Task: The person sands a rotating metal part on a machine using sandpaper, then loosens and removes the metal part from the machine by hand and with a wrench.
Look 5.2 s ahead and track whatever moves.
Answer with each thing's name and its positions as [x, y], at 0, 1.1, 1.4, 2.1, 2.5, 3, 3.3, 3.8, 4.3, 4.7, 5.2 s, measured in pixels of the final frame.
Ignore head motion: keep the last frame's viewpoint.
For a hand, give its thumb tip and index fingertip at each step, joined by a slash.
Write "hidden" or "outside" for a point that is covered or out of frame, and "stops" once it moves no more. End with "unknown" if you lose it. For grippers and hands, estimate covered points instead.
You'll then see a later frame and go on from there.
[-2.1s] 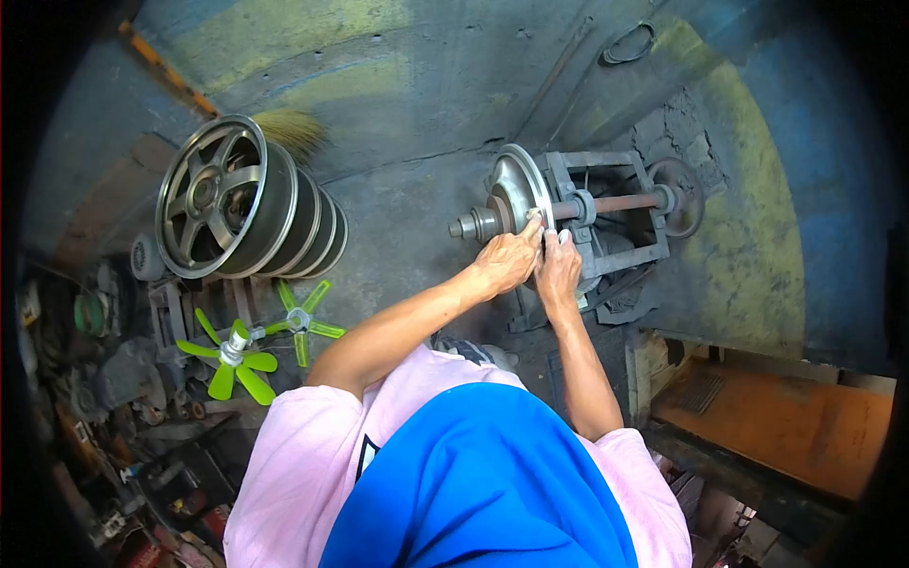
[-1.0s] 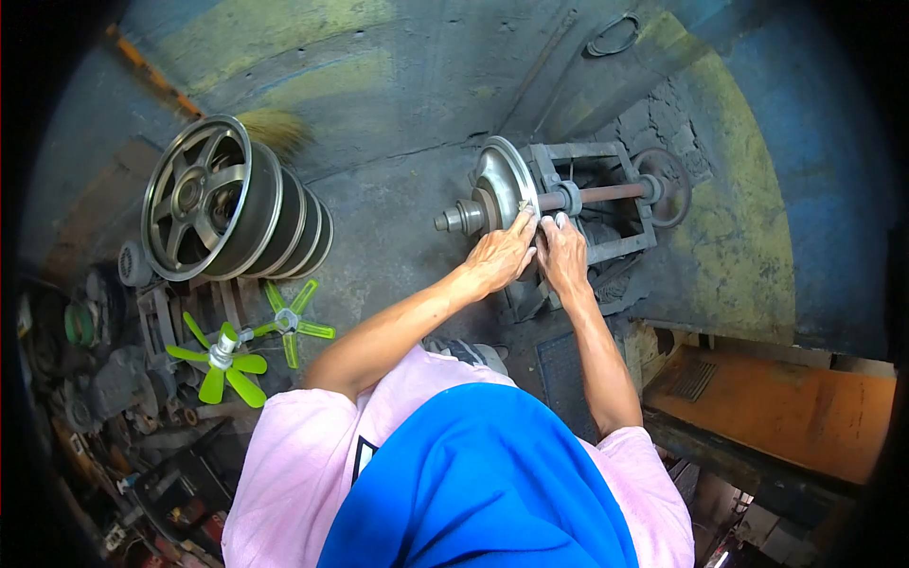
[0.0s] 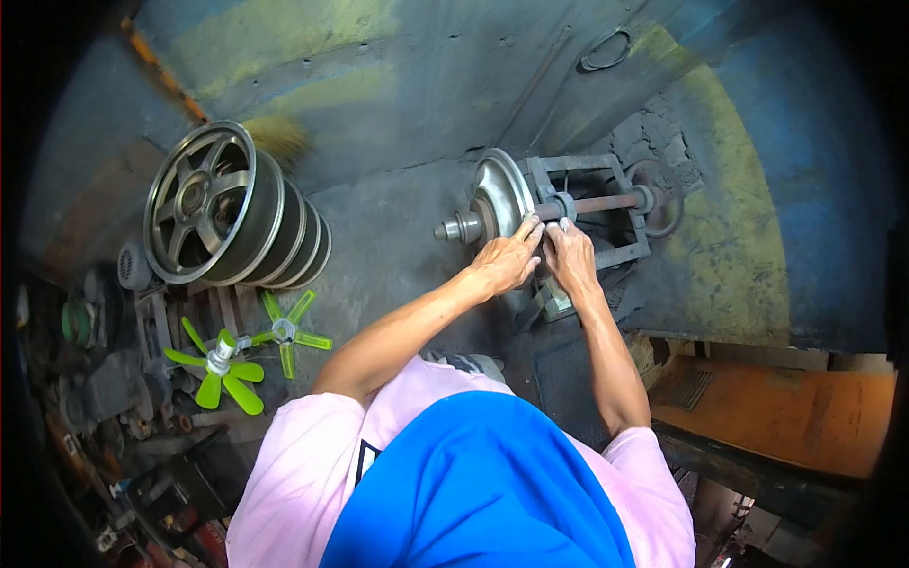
left hand: [535, 256]/[537, 223] [512, 230]/[533, 222] [518, 225]/[536, 217] [513, 226]/[531, 216] [514, 224]/[538, 212] [512, 227]/[530, 214] [513, 239]/[534, 226] [516, 231]/[535, 222] [517, 227]/[535, 218] [519, 226]/[538, 217] [520, 220]/[536, 214]
right hand: [548, 242]/[550, 233] [552, 237]/[547, 232] [546, 238]/[541, 223] [541, 232]/[538, 217] [540, 232]/[540, 218] [541, 231]/[539, 217] [545, 244]/[542, 231] [544, 243]/[542, 234] [546, 239]/[543, 232] [546, 236]/[542, 229] [547, 232]/[544, 223]

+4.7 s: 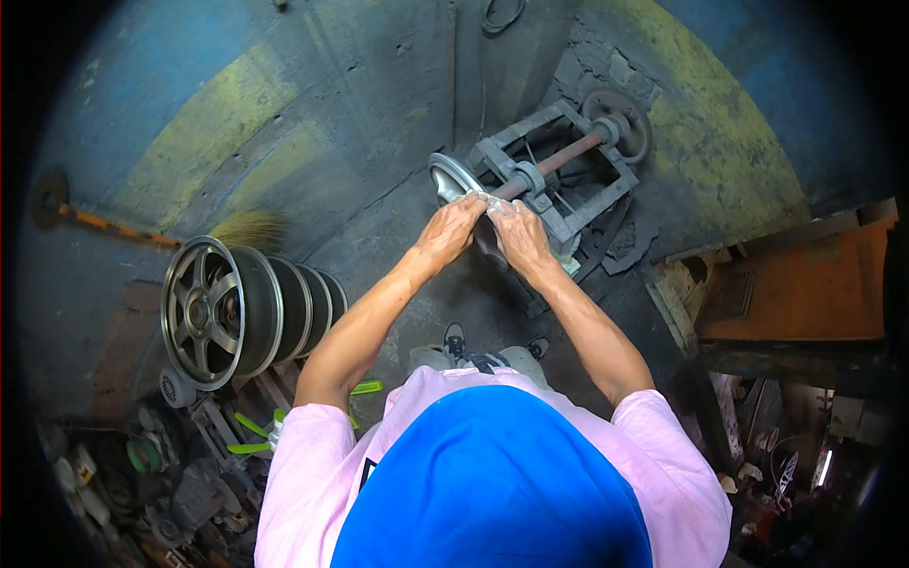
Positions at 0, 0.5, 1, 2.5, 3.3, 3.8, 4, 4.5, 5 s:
red sandpaper piece with grey worn patch: [487, 199] [488, 197] hidden [486, 246] [489, 245] [487, 261] [488, 260] [490, 255] [483, 259]
left hand: [469, 223]/[483, 206] [468, 217]/[480, 204] [483, 209]/[498, 202] [499, 258]/[496, 259] [498, 256]/[492, 254] [499, 273]/[494, 270] [498, 274]/[495, 271] [499, 266]/[495, 262] [495, 268]/[488, 263]
right hand: [501, 220]/[494, 215] [499, 216]/[493, 209] [507, 219]/[510, 214] [498, 233]/[491, 238] [502, 233]/[494, 237] [498, 248]/[488, 251] [499, 246]/[492, 247] [503, 240]/[493, 245] [490, 247]/[489, 242]

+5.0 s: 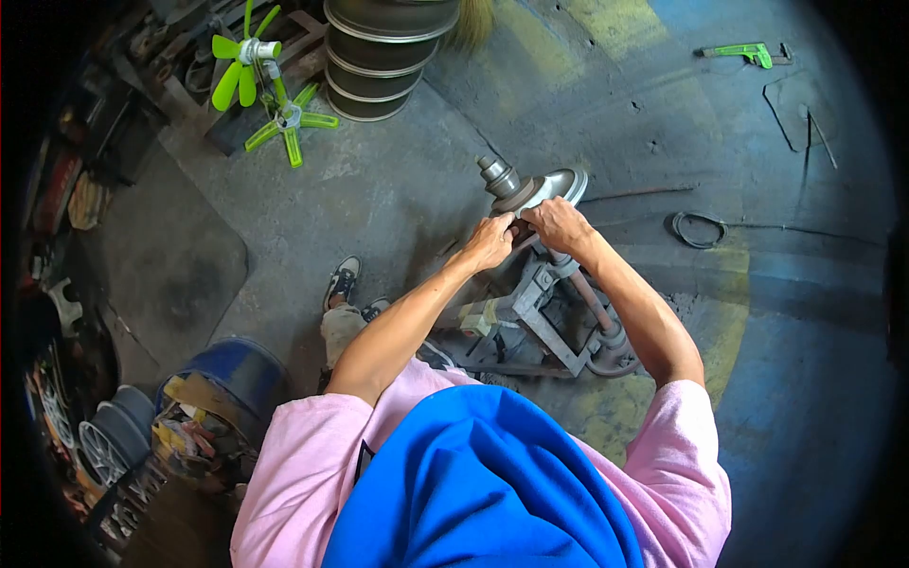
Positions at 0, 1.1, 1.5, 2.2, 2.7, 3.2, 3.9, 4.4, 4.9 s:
red sandpaper piece with grey worn patch: [517, 216] [547, 218] [545, 218] [551, 223] [525, 216] [522, 215] [526, 217] [522, 227] [483, 278]
left hand: [511, 228]/[512, 222] [533, 230]/[531, 227] [532, 231]/[530, 228] [535, 235]/[539, 231] [517, 228]/[516, 224] [516, 228]/[515, 224] [518, 229]/[520, 223] [511, 238]/[509, 236] [460, 269]/[460, 263]
right hand: [531, 220]/[535, 219] [558, 232]/[552, 224] [558, 233]/[551, 225] [558, 242]/[556, 232] [541, 222]/[535, 220] [541, 222]/[536, 220] [548, 224]/[541, 223] [535, 235]/[530, 233] [497, 277]/[494, 271]

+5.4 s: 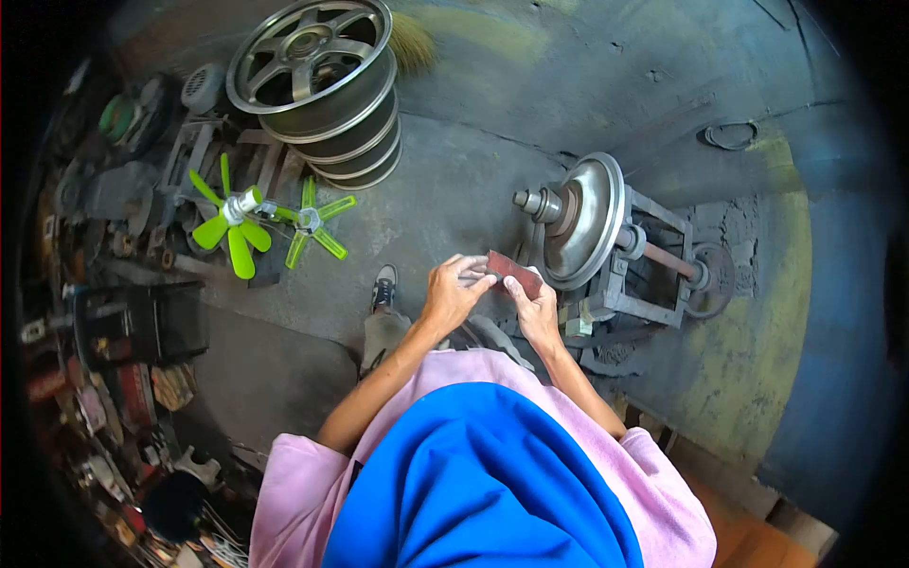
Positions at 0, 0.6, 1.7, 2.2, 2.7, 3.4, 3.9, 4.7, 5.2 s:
red sandpaper piece with grey worn patch: [513, 274] [461, 229] [459, 231] [460, 233] [465, 239] [461, 230] [468, 221] [480, 228] [462, 230]
left hand: [489, 278]/[484, 259] [443, 235]/[444, 216] [436, 220]/[434, 215] [412, 193]/[420, 191] [403, 182]/[395, 180] [446, 206]/[445, 208] [455, 190]/[461, 201] [433, 156]/[453, 165] [432, 167]/[448, 167]
right hand: [509, 279]/[506, 273] [458, 226]/[453, 220] [461, 224]/[460, 223] [462, 228]/[461, 222] [465, 235]/[465, 229] [466, 225]/[489, 232] [474, 219]/[488, 226] [491, 225]/[487, 219] [477, 218]/[476, 213]

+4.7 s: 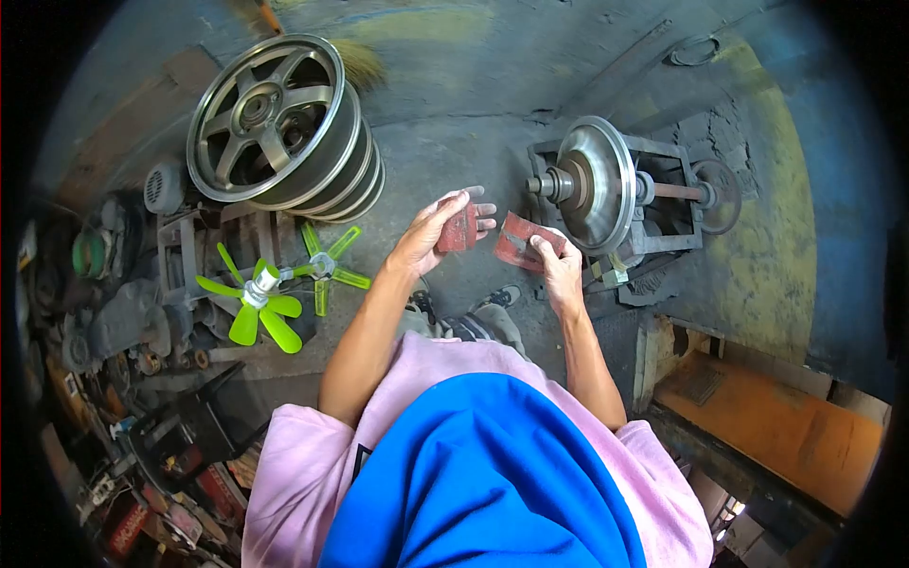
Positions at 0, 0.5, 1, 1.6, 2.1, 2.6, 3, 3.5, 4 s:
red sandpaper piece with grey worn patch: [525, 243] [511, 251] [500, 253] [504, 266] [481, 272] [485, 269] [497, 267] [458, 266] [452, 281]
red sandpaper piece with yellow backing: [456, 229] [468, 229] [491, 214] [486, 223] [503, 235] [509, 223] [519, 220] [627, 191] [620, 183]
left hand: [464, 195]/[479, 192] [468, 206]/[476, 195] [488, 227]/[476, 203] [477, 222]/[471, 211] [487, 228]/[487, 225] [487, 233]/[489, 229] [500, 230]/[502, 227] [462, 235]/[459, 236] [453, 252]/[452, 254]
right hand: [535, 238]/[528, 231] [522, 237]/[517, 230] [510, 234]/[511, 234] [497, 247]/[504, 244] [489, 250]/[489, 240] [501, 243]/[497, 238] [513, 233]/[520, 228] [624, 205]/[633, 200] [625, 204]/[625, 195]

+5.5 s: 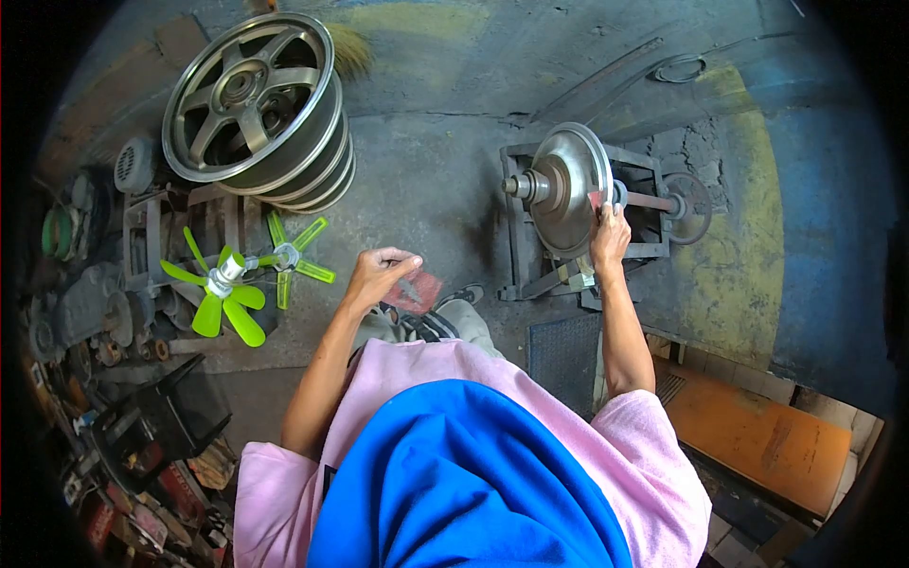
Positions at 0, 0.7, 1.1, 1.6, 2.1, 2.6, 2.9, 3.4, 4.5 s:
red sandpaper piece with grey worn patch: [413, 291] [406, 287] [397, 290] stops
red sandpaper piece with yellow backing: [598, 202] [595, 193] [594, 184] [595, 184] [596, 190] [593, 196] [594, 204] [590, 208] [603, 192]
left hand: [416, 263]/[414, 263] [410, 260]/[408, 261] [398, 263]/[397, 263] [396, 267]/[395, 267] [397, 270]/[396, 270] stops
right hand: [597, 221]/[604, 212] [597, 206]/[603, 199] [596, 197]/[600, 191] [596, 195]/[602, 192] [600, 203]/[602, 199] [595, 216]/[601, 205] [597, 222]/[603, 208] [595, 215]/[596, 211] [607, 204]/[610, 198]

